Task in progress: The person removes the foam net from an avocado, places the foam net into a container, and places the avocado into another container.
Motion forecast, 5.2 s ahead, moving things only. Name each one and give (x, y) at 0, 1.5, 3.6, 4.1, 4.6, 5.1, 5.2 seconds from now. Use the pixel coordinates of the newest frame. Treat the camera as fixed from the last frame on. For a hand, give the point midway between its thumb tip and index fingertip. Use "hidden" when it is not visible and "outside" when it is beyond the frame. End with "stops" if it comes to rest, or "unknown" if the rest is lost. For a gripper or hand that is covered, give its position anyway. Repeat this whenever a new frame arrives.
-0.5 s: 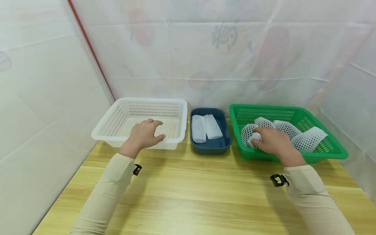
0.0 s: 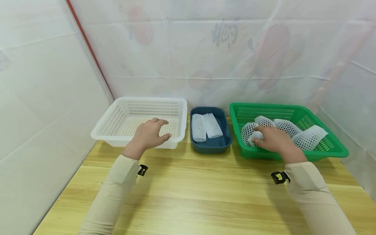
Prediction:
dark green avocado: (256, 138) (256, 138) hidden (262, 134) stops
white foam net: (256, 138) (256, 138) hidden (260, 133) stops
left hand: (171, 130) (199, 150) (204, 168) (204, 159) (204, 156) (201, 155) (199, 155)
right hand: (258, 136) (266, 140) unknown

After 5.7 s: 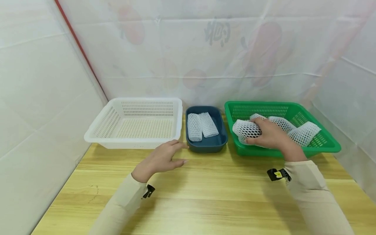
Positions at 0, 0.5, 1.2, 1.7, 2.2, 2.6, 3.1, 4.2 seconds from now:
dark green avocado: (250, 131) (243, 134) (229, 140) (223, 146) (217, 152) (213, 157) (209, 162) (207, 163)
white foam net: (248, 131) (240, 133) (227, 140) (221, 146) (215, 152) (210, 157) (206, 162) (205, 163)
left hand: (190, 156) (182, 156) (176, 158) (172, 160) (168, 160) (165, 161) (161, 164) (159, 162)
right hand: (251, 131) (244, 133) (230, 140) (224, 147) (218, 154) (214, 158) (210, 164) (209, 162)

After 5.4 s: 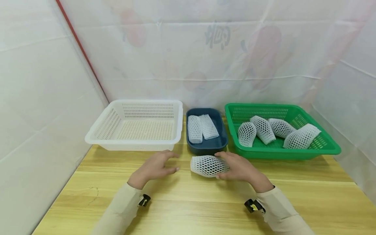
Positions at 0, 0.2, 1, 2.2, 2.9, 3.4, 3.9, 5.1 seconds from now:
dark green avocado: (209, 166) (209, 166) (210, 166) (210, 165) (209, 165) (207, 165) (202, 163) (200, 164)
left hand: (180, 164) (183, 165) (194, 167) (200, 168) (202, 168) (199, 169) (198, 166) (200, 166)
right hand: (219, 167) (221, 167) (226, 168) (227, 168) (227, 168) (228, 168) (231, 168) (221, 166)

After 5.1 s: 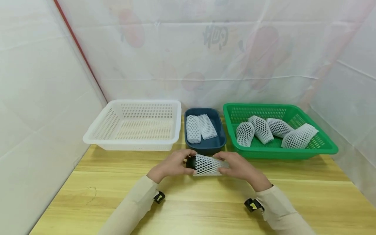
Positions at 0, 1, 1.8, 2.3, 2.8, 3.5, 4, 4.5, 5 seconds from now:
dark green avocado: (199, 163) (196, 163) (195, 164) (196, 164) (190, 163) (187, 164) (180, 165) (174, 164) (169, 161)
white foam net: (210, 165) (209, 166) (210, 166) (207, 166) (212, 165) (216, 165) (209, 157) (207, 150) (207, 138)
left hand: (198, 166) (196, 166) (197, 165) (199, 167) (194, 166) (191, 167) (183, 167) (177, 165) (171, 163)
right hand: (219, 166) (218, 165) (218, 166) (212, 167) (219, 165) (221, 164) (215, 156) (211, 146) (212, 130)

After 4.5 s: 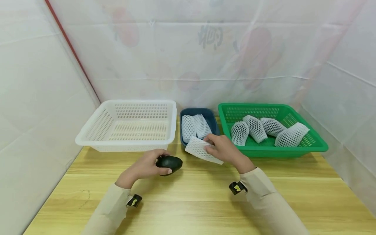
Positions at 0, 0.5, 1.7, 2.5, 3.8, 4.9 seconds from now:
dark green avocado: (170, 164) (165, 162) (158, 158) (153, 145) (143, 129) (139, 133)
white foam net: (203, 150) (202, 138) (206, 131) (208, 127) stops
left hand: (173, 165) (168, 163) (161, 160) (154, 145) (144, 128) (152, 132)
right hand: (207, 146) (208, 130) (207, 126) (192, 144) (179, 142) (185, 144)

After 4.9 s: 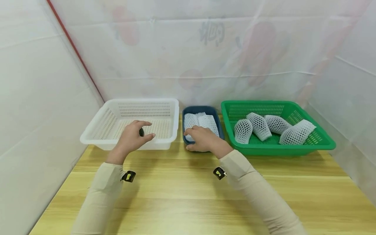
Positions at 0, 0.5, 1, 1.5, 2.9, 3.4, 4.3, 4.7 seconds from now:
left hand: (153, 131) (170, 134) (181, 137) (191, 143) (207, 155) (211, 162) (209, 169) (209, 168)
right hand: (187, 142) (198, 140) (208, 137) (218, 132) (238, 128) (241, 129) (239, 132) (237, 132)

